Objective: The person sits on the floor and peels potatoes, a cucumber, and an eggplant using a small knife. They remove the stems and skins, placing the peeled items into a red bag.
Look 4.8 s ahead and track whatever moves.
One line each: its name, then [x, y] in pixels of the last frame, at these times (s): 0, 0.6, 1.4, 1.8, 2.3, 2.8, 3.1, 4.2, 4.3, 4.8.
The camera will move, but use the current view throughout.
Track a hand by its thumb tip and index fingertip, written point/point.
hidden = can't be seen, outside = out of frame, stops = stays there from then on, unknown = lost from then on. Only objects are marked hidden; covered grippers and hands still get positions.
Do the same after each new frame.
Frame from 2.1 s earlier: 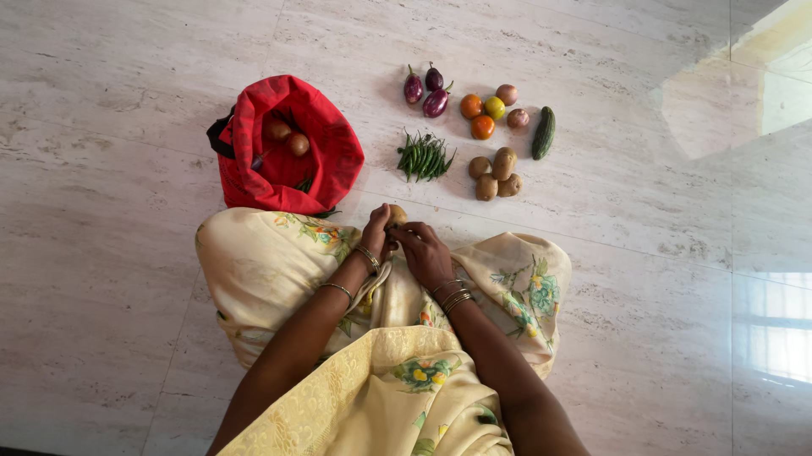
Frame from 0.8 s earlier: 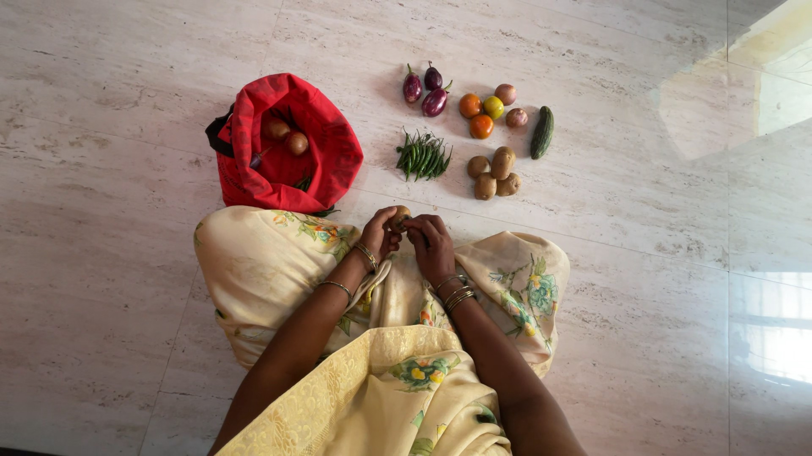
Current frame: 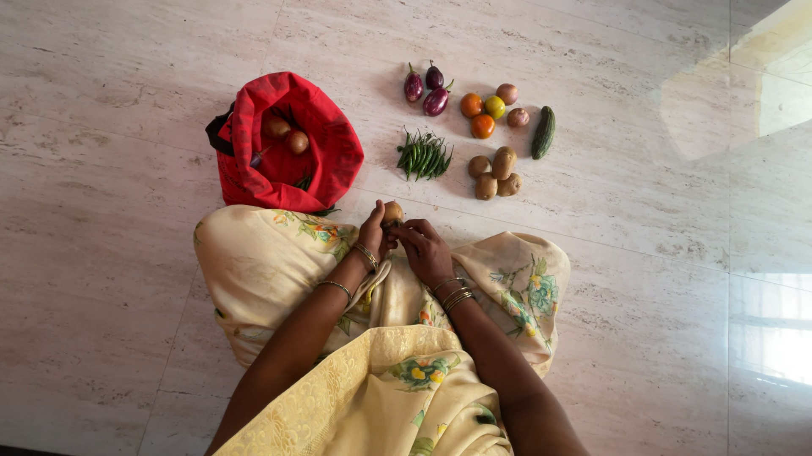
brown potato: [392, 213] [408, 231] [405, 226] [414, 230] [537, 180] [526, 175] stops
small dark checked cloth: [395, 231] [427, 227] [424, 228] [430, 232] [551, 185] [537, 179] hidden hidden hidden hidden
oblong brown potato: [502, 163] [502, 163] [502, 163] [502, 163] [502, 163] [502, 163] [502, 163] [486, 166] [487, 170] [480, 172]
left hand: [377, 201]/[395, 207] [407, 214]/[412, 226] [398, 210]/[405, 218] [401, 214]/[410, 224] stops
right hand: [402, 240]/[395, 231] [427, 223]/[422, 217] [425, 225]/[421, 220] [410, 246]/[416, 218] [526, 177]/[548, 174] [529, 177]/[538, 171] [536, 177]/[548, 166] [468, 178]/[481, 159] [469, 176]/[486, 161] [476, 177]/[480, 170]

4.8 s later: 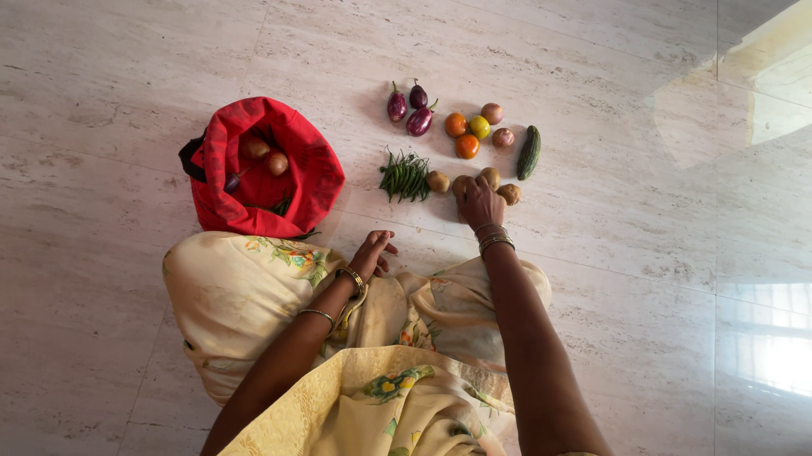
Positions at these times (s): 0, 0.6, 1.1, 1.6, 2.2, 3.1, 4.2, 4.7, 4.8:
small dark checked cloth: hidden hidden hidden [434, 245] [407, 255] [402, 235] [404, 242] [393, 244] [398, 240]
pinkish-brown onion: [277, 162] [277, 162] [277, 162] [277, 162] [278, 164] [391, 243] [394, 246] [383, 239] [391, 244]
left hand: [384, 232]/[391, 236] [386, 233]/[392, 237] [386, 236]/[392, 240] [388, 232]/[394, 235] [276, 170]/[276, 143] [388, 232]/[394, 227] [391, 238]/[396, 234] [386, 232]/[389, 225] [395, 239]/[395, 231]
right hand: [459, 190]/[464, 183] [433, 177]/[435, 160] [475, 199]/[475, 188] [426, 239]/[444, 220] [409, 255]/[406, 243] [412, 236]/[410, 225] [408, 242]/[403, 232] stops

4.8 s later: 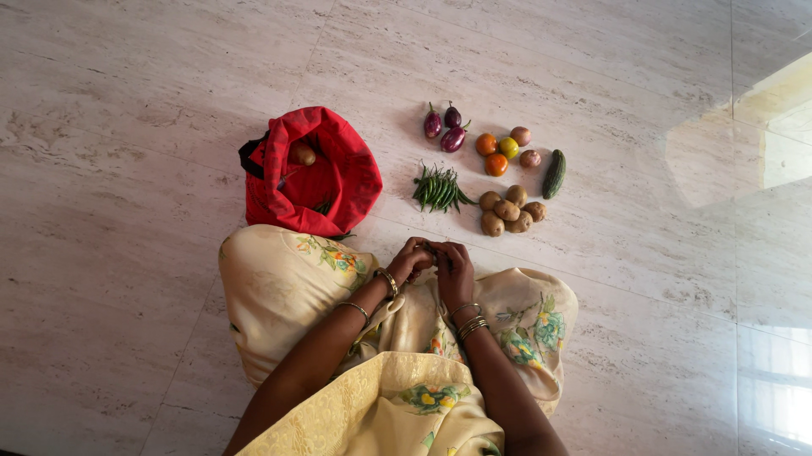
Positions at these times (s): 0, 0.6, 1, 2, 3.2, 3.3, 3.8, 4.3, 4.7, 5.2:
pinkish-brown onion: [425, 256] [419, 252] [417, 251] [410, 248] [413, 247] [418, 250] [410, 245] [410, 246] [414, 252] [409, 241]
left hand: [427, 252]/[426, 245] [431, 258]/[430, 245] [425, 243]/[426, 244] [426, 245]/[426, 240] [422, 265]/[419, 236] [422, 268]/[421, 239] [421, 266]/[411, 237] [419, 265]/[410, 235] [424, 271]/[417, 245] [414, 247]/[409, 235]
right hand: [438, 254]/[433, 243] [441, 254]/[436, 240] [432, 260]/[432, 236] [442, 256]/[441, 239] [433, 256]/[428, 244] [436, 253]/[431, 242] [425, 264]/[413, 249] [432, 260]/[429, 247] stops

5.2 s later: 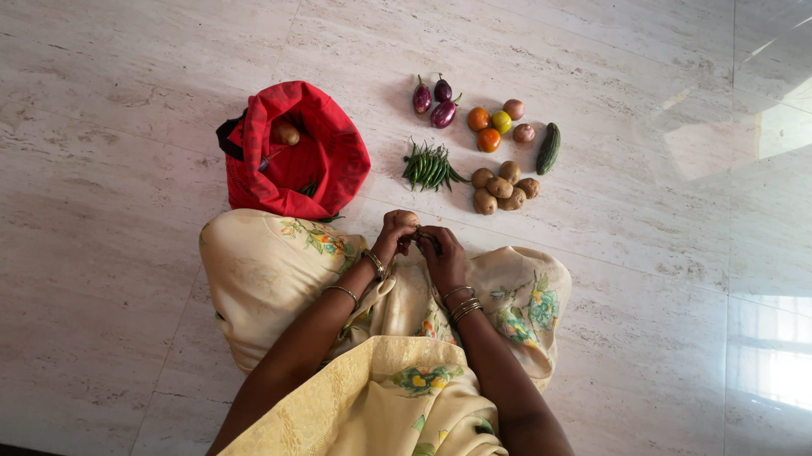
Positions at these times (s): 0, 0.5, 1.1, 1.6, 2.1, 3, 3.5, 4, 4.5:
pinkish-brown onion: [406, 222] [412, 228] [416, 234] [417, 237] [409, 229] [410, 231] [409, 227] [415, 237] [408, 228]
left hand: [411, 228]/[405, 215] [422, 246]/[415, 220] [426, 248]/[426, 224] [422, 257]/[425, 224] [419, 247]/[414, 221] [423, 248]/[417, 224] [420, 242]/[410, 216] [418, 256]/[420, 223] [414, 246]/[409, 219]

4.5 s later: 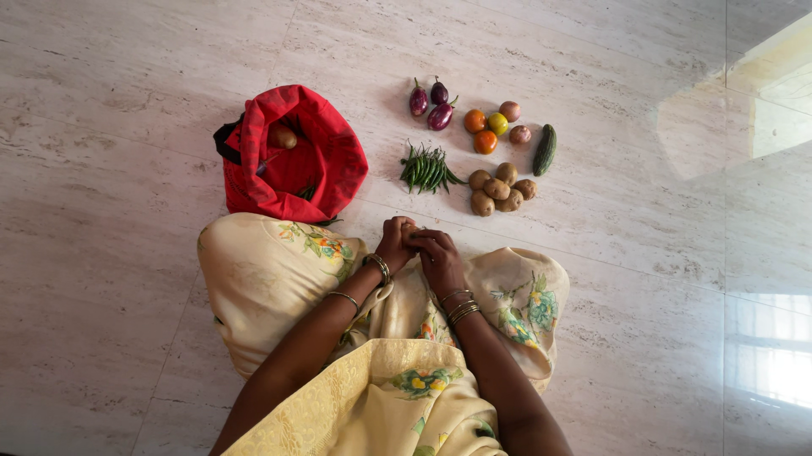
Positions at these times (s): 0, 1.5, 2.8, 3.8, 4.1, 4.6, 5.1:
left hand: [415, 248]/[409, 222] [413, 238]/[410, 217] [415, 255]/[419, 229] [427, 258]/[422, 231] [422, 235]/[416, 222] [408, 221]/[414, 234] [409, 223]/[414, 228]
right hand: [422, 246]/[413, 240] [427, 242]/[427, 239] [428, 247]/[419, 240] [432, 246]/[423, 238] [432, 242]/[431, 233] [423, 253]/[413, 242] [432, 239]/[430, 236]

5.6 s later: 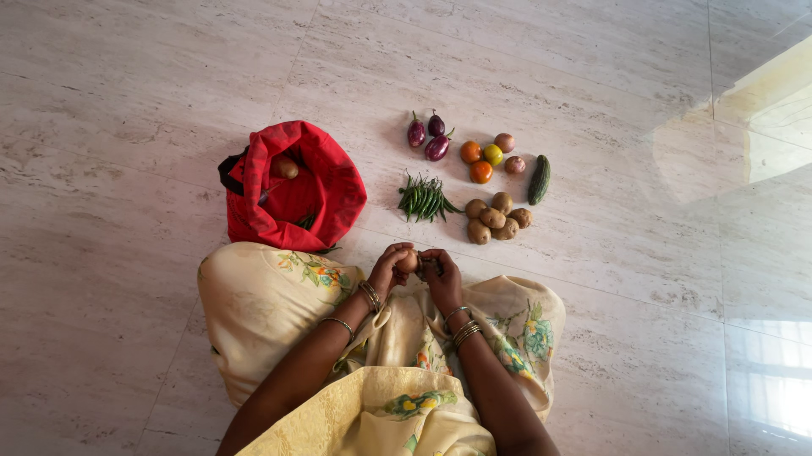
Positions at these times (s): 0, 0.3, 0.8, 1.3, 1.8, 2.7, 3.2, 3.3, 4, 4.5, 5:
small dark checked cloth: [428, 265] [427, 265] [426, 266] [432, 268] [433, 272] [539, 161] [530, 205] [525, 244] [535, 299] [527, 294] [524, 285]
pinkish-brown onion: [406, 261] [400, 256] [404, 258] [418, 273] [420, 265] [532, 158] [535, 142] stops
brown potato: [285, 167] [285, 167] [285, 167] [285, 167] [285, 167] [285, 167] [285, 167] [285, 167] [285, 167] [290, 181] [315, 195]
left hand: [403, 253]/[409, 248] [406, 256]/[405, 251] [406, 258]/[405, 247] [415, 270]/[415, 261] [405, 260]/[406, 254] [375, 276]/[371, 253] [374, 283]/[372, 243] [378, 284]/[373, 240] [343, 194]/[337, 183] [296, 199]/[280, 166] [322, 202]/[305, 183]
right hand: [427, 265]/[425, 256] [419, 267]/[415, 259] [424, 264]/[422, 256] [436, 263]/[425, 262] [409, 277]/[425, 251] [530, 161]/[538, 149] [523, 209]/[534, 189] [517, 247]/[526, 227] [533, 289]/[539, 283] [519, 286]/[526, 277] [517, 282]/[524, 272]

